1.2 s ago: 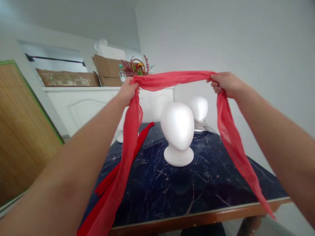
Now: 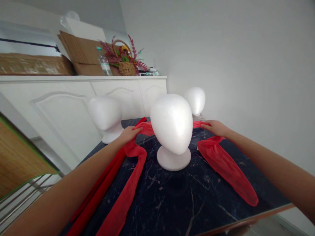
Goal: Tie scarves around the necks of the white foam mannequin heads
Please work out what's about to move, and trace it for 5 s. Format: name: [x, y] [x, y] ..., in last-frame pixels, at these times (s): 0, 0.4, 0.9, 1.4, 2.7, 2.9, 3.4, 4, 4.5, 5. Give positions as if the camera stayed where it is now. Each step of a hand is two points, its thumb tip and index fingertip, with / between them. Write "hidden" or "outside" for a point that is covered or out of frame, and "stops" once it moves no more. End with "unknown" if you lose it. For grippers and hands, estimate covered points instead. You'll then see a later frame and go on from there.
coral pink sheer scarf: [147, 128] [146, 1] [175, 15] [193, 64] [144, 130] [144, 132] [145, 135] [149, 146] [160, 170] [158, 169]
left hand: [144, 128]/[139, 134] [87, 2]/outside unknown
right hand: [199, 126]/[206, 130] [201, 49]/[199, 60] outside/[180, 46] unknown

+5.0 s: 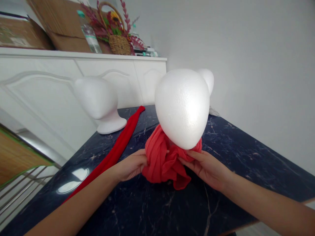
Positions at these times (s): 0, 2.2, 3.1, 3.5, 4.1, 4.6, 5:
coral pink sheer scarf: [166, 161] [166, 165] [178, 157] [178, 157] [169, 157] [171, 149] [176, 147]
white foam mannequin head: [181, 117] [182, 116] [178, 113] [175, 113] [175, 117] [170, 114] [178, 111]
right hand: [183, 150]/[181, 143] [189, 168]/[186, 174] [201, 156]/[206, 161] [200, 158]/[195, 162] [174, 151]/[162, 165] [176, 143]/[164, 154] [177, 139]/[167, 147]

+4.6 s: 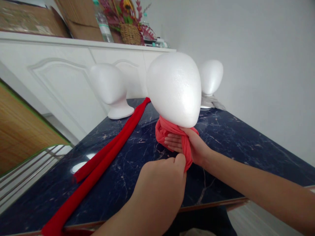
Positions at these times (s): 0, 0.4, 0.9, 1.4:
coral pink sheer scarf: [173, 131] [179, 131] [181, 148] [183, 139]
white foam mannequin head: [175, 98] [183, 97] [190, 97] [187, 98]
left hand: [177, 167]/[179, 172] [177, 166]/[178, 169] [178, 130]/[168, 113] [185, 127]/[177, 112]
right hand: [178, 128]/[167, 136] [180, 125]/[170, 131] [183, 128]/[176, 133] [205, 131]/[200, 138]

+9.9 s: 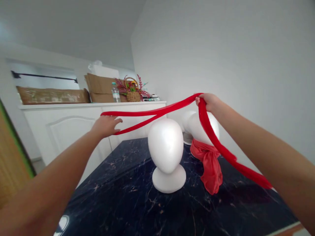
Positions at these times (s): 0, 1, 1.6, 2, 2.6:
long bright red scarf: [172, 108] [150, 165] [183, 182] [169, 189] [172, 186]
left hand: [118, 127]/[120, 121] [124, 186]/[134, 178] [160, 185]/[166, 186] [176, 196]/[177, 199] [163, 186]/[169, 184]
right hand: [194, 94]/[193, 96] [209, 157]/[209, 153] [178, 181]/[180, 184] [164, 190]/[163, 197] [187, 178]/[185, 178]

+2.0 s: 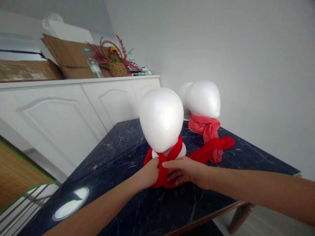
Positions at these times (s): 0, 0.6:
left hand: [175, 168]/[175, 170] [160, 161]/[166, 158]
right hand: [161, 165]/[161, 170] [186, 151]/[184, 151]

